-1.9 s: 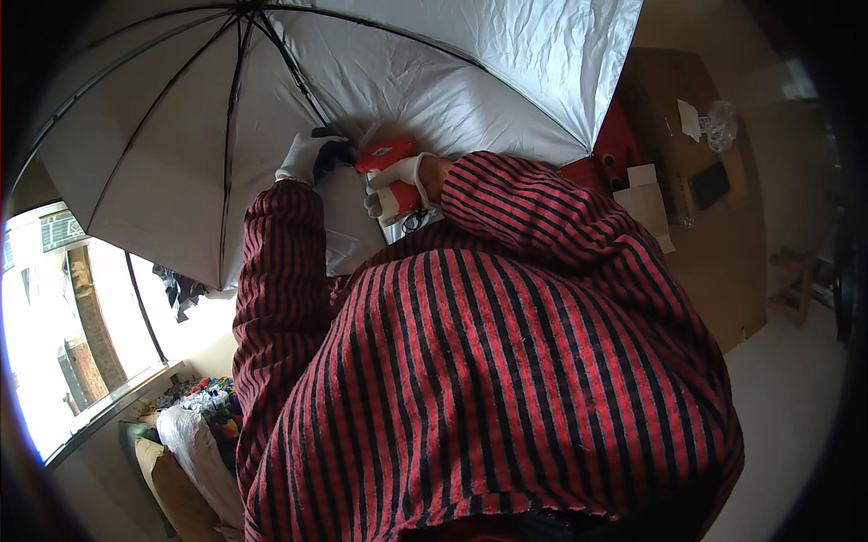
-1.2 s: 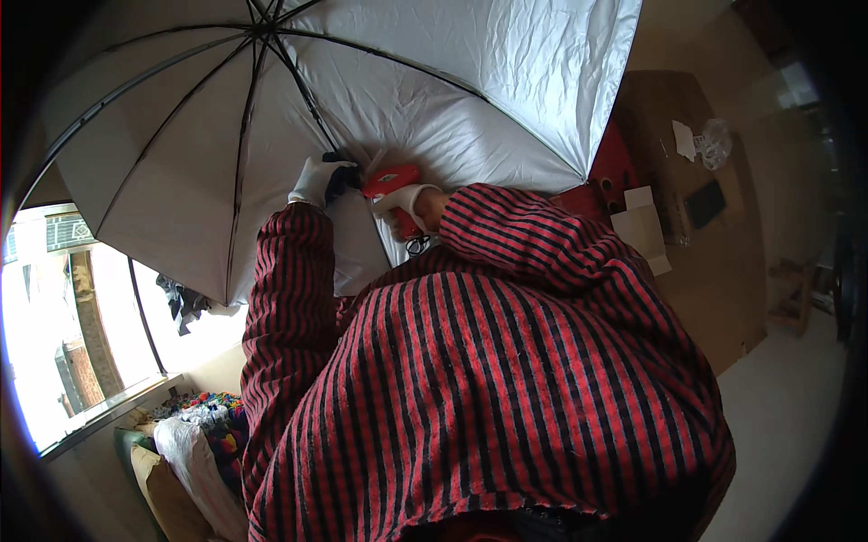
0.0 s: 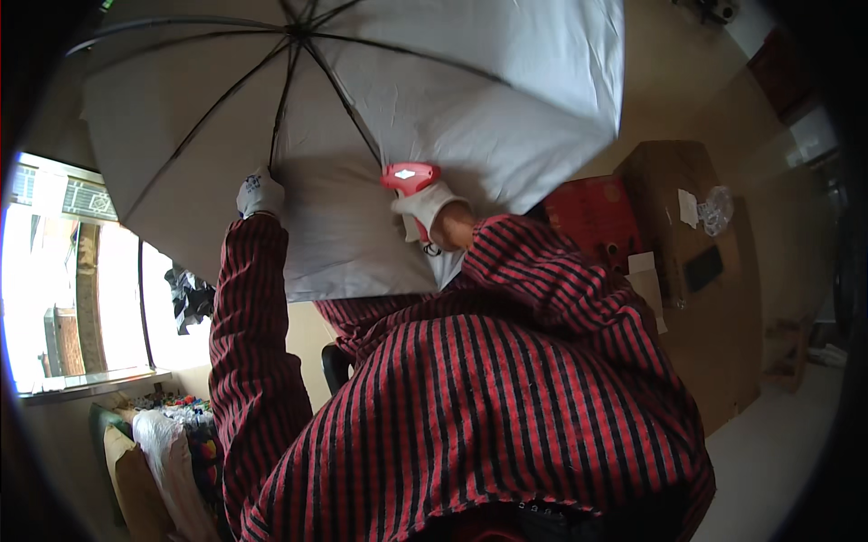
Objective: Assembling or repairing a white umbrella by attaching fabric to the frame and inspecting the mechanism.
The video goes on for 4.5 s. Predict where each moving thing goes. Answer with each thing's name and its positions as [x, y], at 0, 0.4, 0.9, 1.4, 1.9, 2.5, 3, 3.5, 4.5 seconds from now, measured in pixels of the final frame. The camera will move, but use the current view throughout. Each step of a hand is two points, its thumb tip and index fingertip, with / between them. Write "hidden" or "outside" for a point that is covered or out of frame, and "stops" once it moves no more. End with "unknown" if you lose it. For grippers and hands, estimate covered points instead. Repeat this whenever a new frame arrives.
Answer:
white umbrella with black ribs: [325, 102] [340, 117] [344, 117] [335, 114] [336, 116] [341, 108] [341, 110] [338, 112] [354, 152]
red tagging gun: [412, 186] [428, 202] [431, 158] [386, 149] [389, 153] [394, 151] [390, 143] [388, 144] [424, 209]
left hand: [273, 182]/[268, 177] [350, 193]/[325, 184] [390, 219]/[369, 207] [356, 154]/[353, 153] [352, 159]/[356, 154] [356, 159]/[359, 157] [359, 162]/[365, 156] [354, 162]/[359, 157] [373, 174]/[372, 182]
right hand: [394, 205]/[395, 213] [404, 209]/[407, 213] [410, 172]/[411, 176] [365, 161]/[370, 165] [367, 163]/[367, 158] [372, 160]/[367, 163] [366, 152]/[361, 159] [365, 152]/[363, 159] [404, 224]/[401, 230]

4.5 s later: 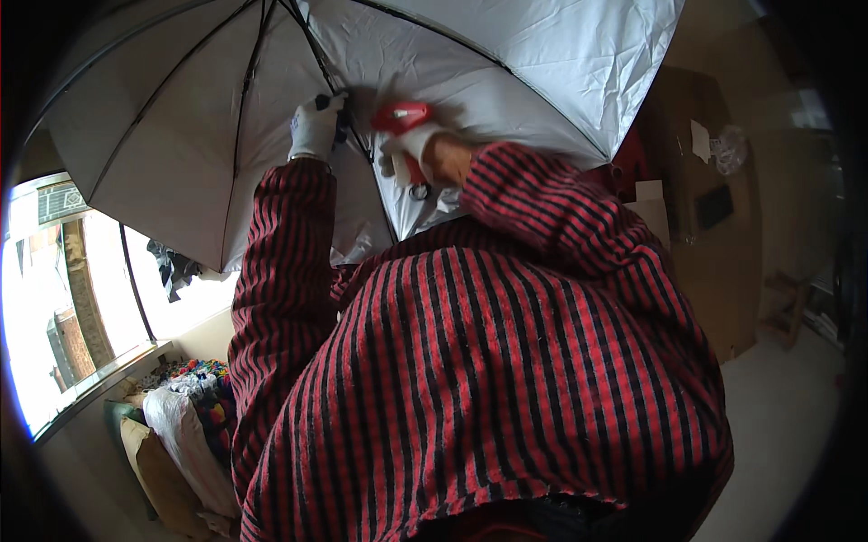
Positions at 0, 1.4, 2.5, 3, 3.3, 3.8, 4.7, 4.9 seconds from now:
white umbrella with black ribs: [319, 75] [311, 67] [306, 53] [298, 27] [312, 23] [330, 22] [322, 14] [324, 14]
red tagging gun: [404, 127] [397, 165] [397, 162] [383, 152] [388, 93] [425, 93] [373, 55] [382, 50]
left hand: [343, 95]/[343, 104] [357, 122]/[350, 131] [357, 124]/[350, 131] [319, 116]/[308, 116] [240, 111]/[232, 103] [383, 132]/[359, 123] [335, 64]/[337, 64] [337, 64]/[343, 62]
right hand: [383, 146]/[380, 152] [374, 178]/[370, 183] [376, 177]/[377, 179] [364, 168]/[364, 172] [368, 116]/[371, 125] [399, 101]/[397, 105] [348, 70]/[347, 71] [357, 62]/[355, 62]

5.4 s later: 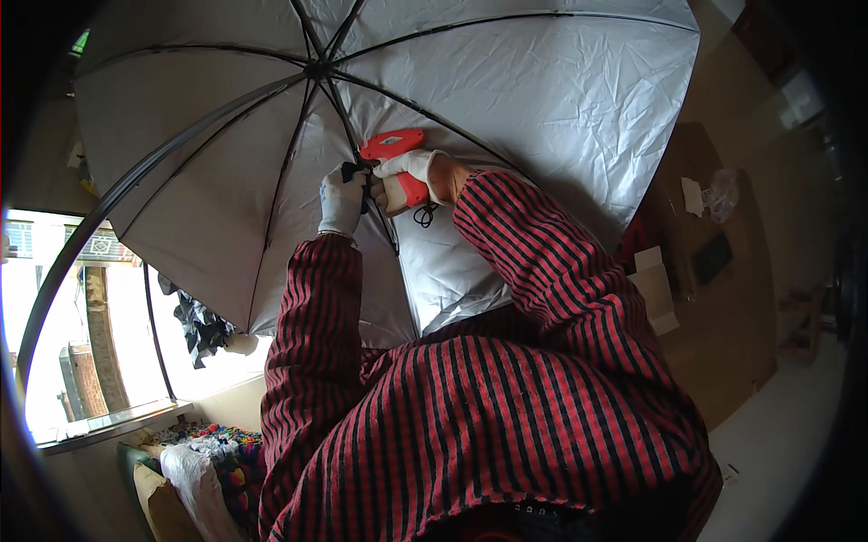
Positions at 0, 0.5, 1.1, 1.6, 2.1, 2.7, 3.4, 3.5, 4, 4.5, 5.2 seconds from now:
white umbrella with black ribs: [343, 122] [336, 132] [332, 134] [344, 151] [357, 168] [350, 171] [345, 171] [345, 171] [341, 168] [334, 163] [334, 164]
red tagging gun: [396, 156] [388, 162] [387, 163] [409, 185] [427, 246] [421, 259] [421, 258] [423, 259] [425, 254] stops
left hand: [361, 173]/[365, 171] [358, 180]/[362, 178] [359, 183]/[363, 180] [362, 180]/[365, 184] [395, 221]/[389, 226] [391, 221]/[387, 231] [387, 222]/[383, 232] stops
right hand: [377, 171]/[373, 167] [370, 178]/[366, 174] [372, 181]/[372, 185] [393, 201]/[395, 205] [401, 273]/[404, 281] [399, 276]/[402, 277] [401, 273]/[401, 277] [404, 274]/[404, 277] stops

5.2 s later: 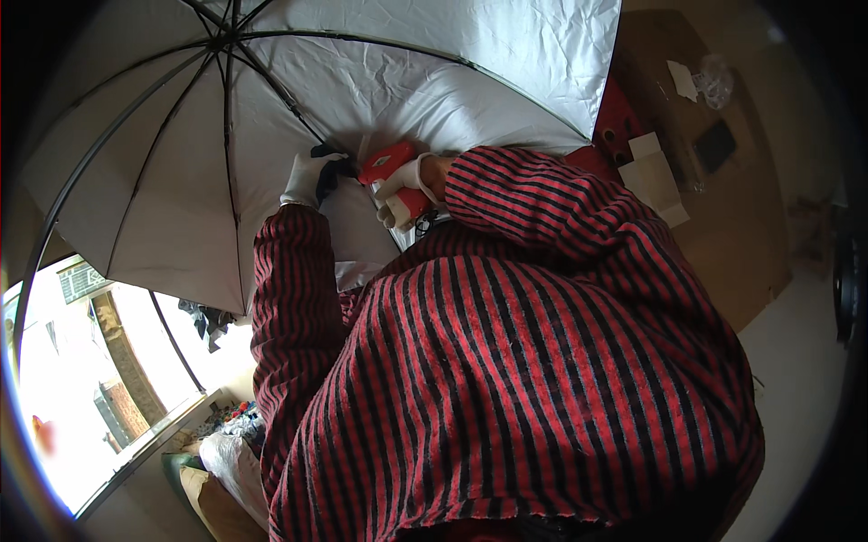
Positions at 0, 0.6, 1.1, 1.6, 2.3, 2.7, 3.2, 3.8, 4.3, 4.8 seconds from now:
white umbrella with black ribs: [271, 108] [268, 87] [263, 80] [263, 54] [290, 77] [261, 90] [269, 61] [260, 36] [206, 77] [74, 391]
red tagging gun: [392, 172] [391, 174] [392, 170] [392, 167] [673, 86] hidden hidden hidden hidden hidden
left hand: [340, 154]/[343, 157] [340, 152]/[344, 155] [345, 150]/[343, 157] [346, 151]/[345, 160] [362, 162]/[344, 155] [363, 165]/[343, 156] [354, 156]/[330, 147] [219, 34]/[240, 34] [146, 87]/[155, 82] [51, 352]/[53, 343]
right hand: [377, 198]/[378, 200] [375, 199]/[377, 202] [377, 198]/[382, 194] [376, 187]/[380, 192] [667, 74]/[641, 65] [584, 179]/[593, 178] [586, 193]/[606, 179] [589, 195]/[606, 179] [581, 166]/[590, 158] [583, 145]/[591, 131]

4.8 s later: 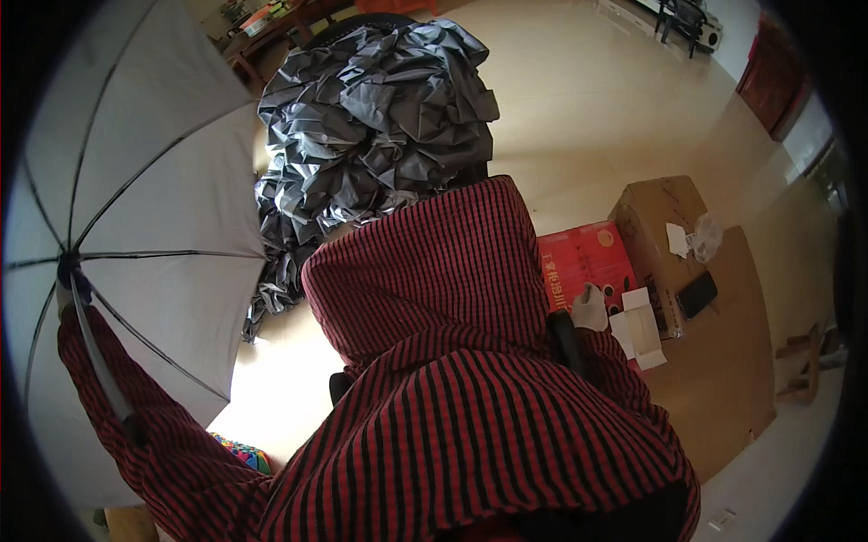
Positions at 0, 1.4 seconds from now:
white umbrella with black ribs: [108, 257] [127, 280]
left hand: [113, 216]/[120, 213] [93, 268]/[104, 257]
right hand: [603, 308]/[613, 298] [507, 231]/[507, 221]

